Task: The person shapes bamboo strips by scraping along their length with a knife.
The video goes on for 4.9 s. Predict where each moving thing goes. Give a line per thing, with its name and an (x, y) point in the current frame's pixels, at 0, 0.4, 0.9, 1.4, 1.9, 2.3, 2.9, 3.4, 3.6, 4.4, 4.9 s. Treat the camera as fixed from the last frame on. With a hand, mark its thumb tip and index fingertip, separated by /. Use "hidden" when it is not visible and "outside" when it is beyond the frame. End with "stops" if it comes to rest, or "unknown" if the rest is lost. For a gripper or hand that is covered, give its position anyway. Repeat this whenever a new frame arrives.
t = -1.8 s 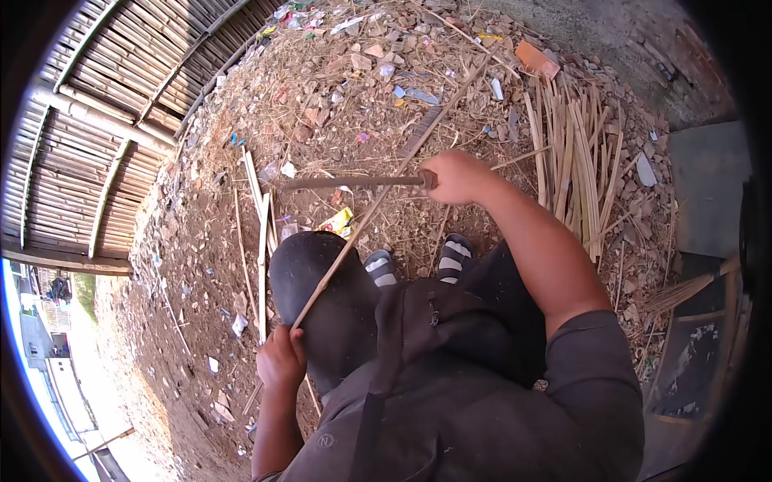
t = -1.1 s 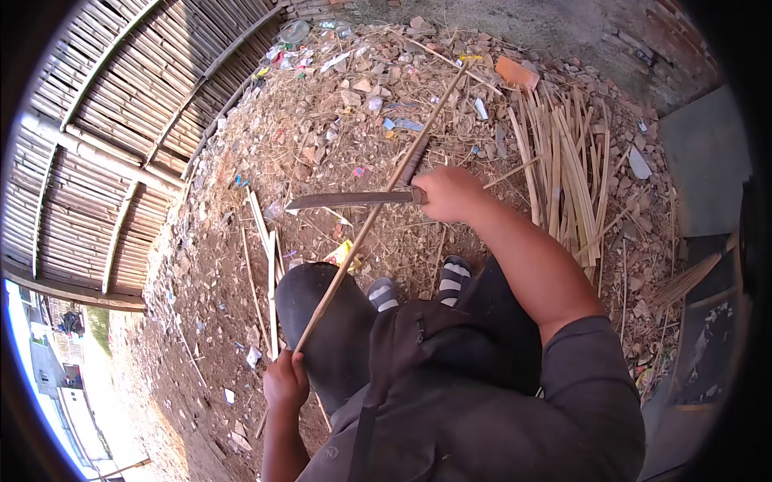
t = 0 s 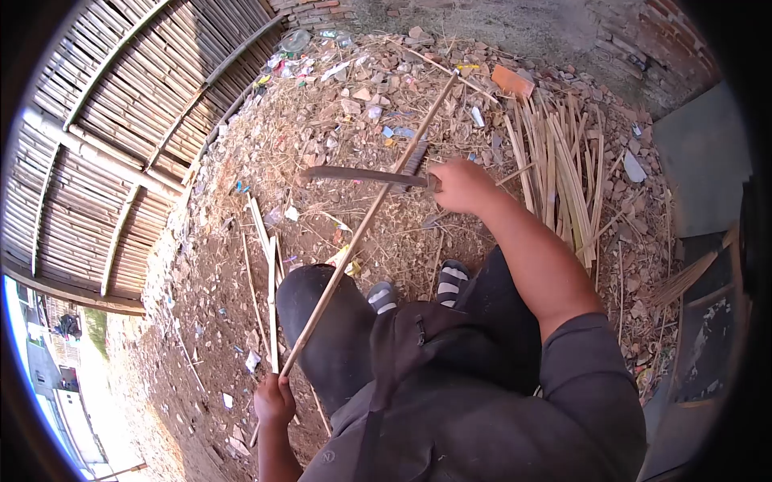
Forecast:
long machete knife: (374, 176) (385, 166) (404, 146) (410, 163) (431, 131) (447, 131) (466, 107) (463, 93) (419, 114) (363, 190) (351, 203)
long bamboo strip: (362, 229) (362, 239) (363, 237) (354, 258) (347, 261) (343, 268) (349, 253) (355, 234) (348, 224) (359, 232) (357, 228)
left hand: (283, 376)/(279, 383) (276, 381)/(273, 389) (272, 380)/(269, 387) (259, 382)/(253, 393) (250, 382)/(247, 393) (250, 381)/(245, 393) (257, 390)/(255, 400) (266, 382)/(267, 391) (275, 382)/(276, 387) (296, 372)/(292, 384) (295, 367)/(290, 381)
right hand: (445, 192)/(443, 184) (446, 186)/(450, 178) (464, 170)/(461, 159) (474, 176)/(471, 168) (480, 168)/(479, 163) (489, 169)/(488, 160) (498, 154)/(502, 146) (482, 149)/(488, 141) (458, 163)/(465, 151) (422, 208)/(421, 200) (415, 207)/(414, 200)

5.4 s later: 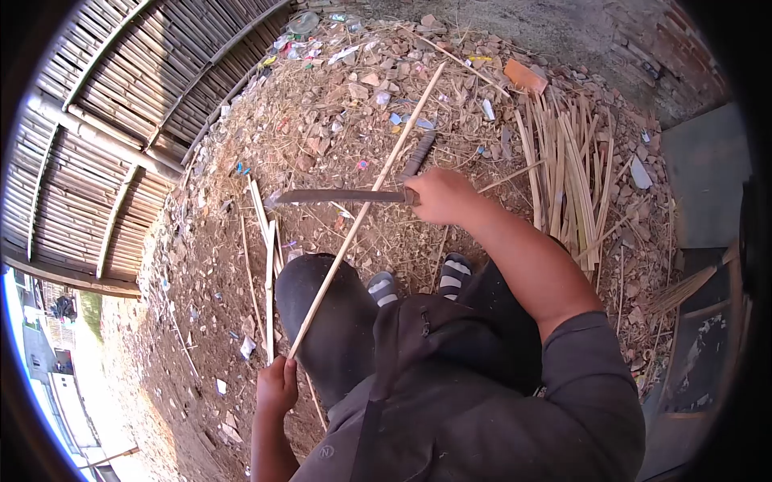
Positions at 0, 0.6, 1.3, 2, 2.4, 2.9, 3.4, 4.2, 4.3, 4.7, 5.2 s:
long machete knife: (350, 195) (350, 208) (349, 202) (383, 150) (356, 216) (349, 223) (357, 239) (345, 227) (367, 168) (351, 238) (387, 128)
long bamboo strip: (362, 213) (358, 219) (358, 213) (355, 211) (366, 218) (365, 215) (365, 222) (367, 223) (363, 221) (367, 212) (370, 198)
right hand: (422, 207)/(417, 198) (421, 201)/(418, 194) (422, 205)/(419, 197) (438, 178)/(438, 169) (419, 192)/(419, 184) (424, 205)/(422, 191) (428, 221)/(423, 213) (418, 210)/(419, 201) (429, 192)/(431, 184) (425, 211)/(420, 200) (432, 181)/(440, 165)

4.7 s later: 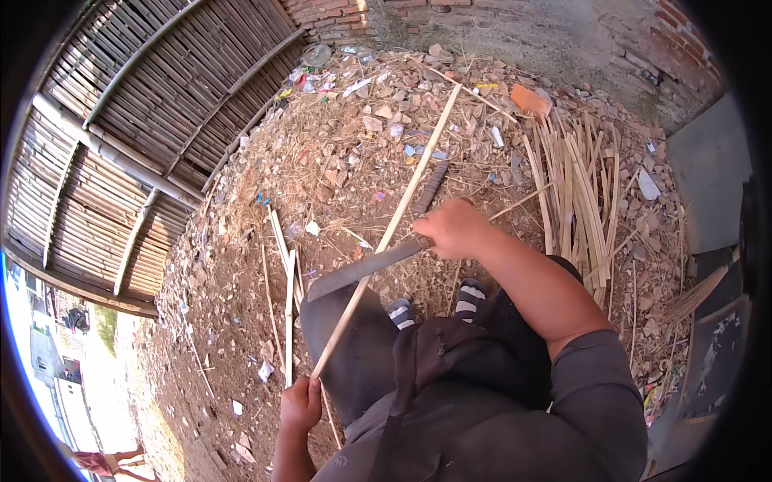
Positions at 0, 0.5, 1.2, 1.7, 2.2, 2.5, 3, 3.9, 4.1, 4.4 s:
long machete knife: (370, 265) (401, 162) (392, 145) (354, 173) (369, 215) (368, 264) (421, 145) (398, 184) (370, 262) (400, 165)
long bamboo strip: (385, 241) (387, 228) (388, 238) (371, 252) (369, 247) (380, 248) (367, 258) (369, 256) (367, 249) (361, 246)
left hand: (316, 380)/(310, 391) (316, 380)/(311, 392) (314, 384)/(303, 389) (321, 371)/(306, 370) (317, 372)/(313, 383) (319, 371)/(313, 379) (316, 374)/(311, 386) (309, 374)/(304, 386) (310, 375)/(307, 386) (303, 382)/(301, 392)
right hand: (438, 239)/(434, 228) (444, 210)/(451, 195) (417, 214)/(413, 204) (399, 228)/(394, 212) (435, 230)/(431, 221) (435, 238)/(428, 232) (454, 190)/(457, 186) (451, 212)/(449, 206) (435, 238)/(434, 230) (453, 204)/(452, 197)

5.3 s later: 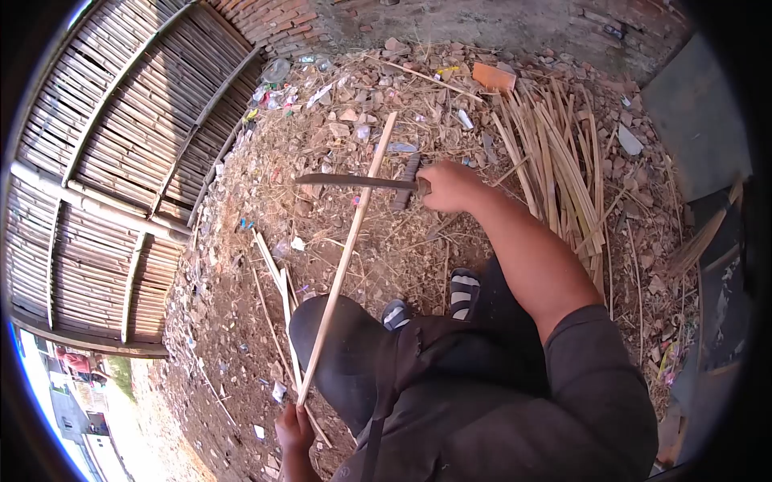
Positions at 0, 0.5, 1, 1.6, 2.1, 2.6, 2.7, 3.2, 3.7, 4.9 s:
long machete knife: (363, 181) (443, 100) (440, 99) (351, 234) (359, 217) (388, 154) (365, 193) (353, 253) (353, 244) (345, 261)
long bamboo strip: (343, 265) (366, 270) (367, 272) (360, 273) (356, 276) (352, 279) (355, 275) (350, 277) (353, 277) (352, 271)
left hand: (300, 405)/(300, 418) (308, 410)/(304, 421) (323, 397)/(310, 395) (313, 389)/(314, 399) (314, 385)/(313, 395) (312, 388)/(309, 399) (313, 388)/(309, 399) (319, 389)/(315, 395) stops
right hand: (430, 198)/(426, 190) (427, 146)/(431, 150) (425, 154)/(423, 155) (417, 230)/(419, 213) (422, 230)/(419, 219) (438, 182)/(437, 179) (427, 208)/(425, 202) (422, 236)/(415, 230) (421, 235)/(421, 224) (414, 240)/(412, 230)

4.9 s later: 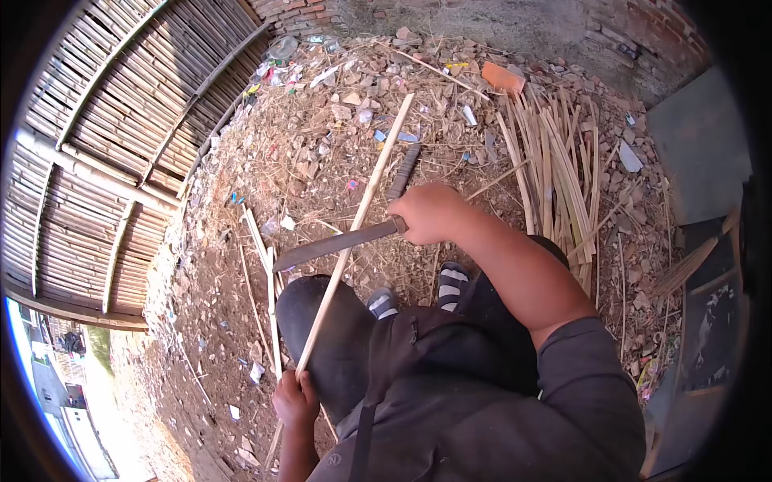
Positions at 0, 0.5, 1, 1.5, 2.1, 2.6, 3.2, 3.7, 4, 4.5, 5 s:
long machete knife: (340, 242) (349, 217) (355, 224) (349, 214) (332, 254) (345, 256) (353, 214) (350, 189) (386, 142) (366, 160) (341, 234)
long bamboo strip: (345, 254) (347, 253) (348, 258) (340, 256) (344, 244) (349, 244) (339, 254) (339, 252) (338, 250) (324, 243) (341, 249)
right hand: (413, 228)/(411, 218) (422, 215)/(418, 208) (426, 228)/(421, 222) (418, 217)/(416, 211) (402, 238)/(400, 229) (413, 237)/(408, 228) (424, 216)/(419, 212) (416, 209)/(412, 203) (431, 183)/(431, 176) (419, 203)/(426, 182) (408, 229)/(407, 218)

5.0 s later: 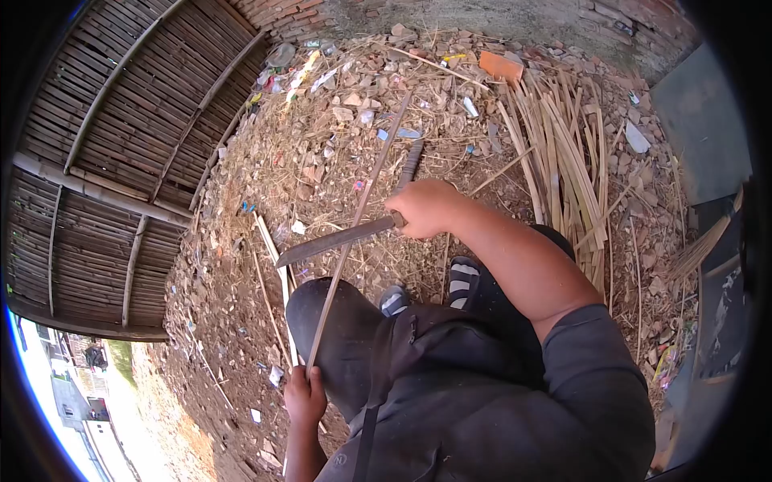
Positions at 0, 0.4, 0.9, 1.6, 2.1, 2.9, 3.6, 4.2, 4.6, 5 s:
long machete knife: (341, 237) (346, 185) (382, 154) (332, 243) (349, 197) (355, 192) (341, 217) (334, 252) (338, 241) (334, 256)
right hand: (408, 227)/(406, 217) (407, 208)/(403, 198) (424, 186)/(423, 175) (403, 228)/(395, 224) (413, 202)/(408, 195) (419, 200)/(411, 187) (413, 213)/(413, 201) (404, 227)/(400, 219) (410, 221)/(405, 211) (405, 232)/(396, 222)

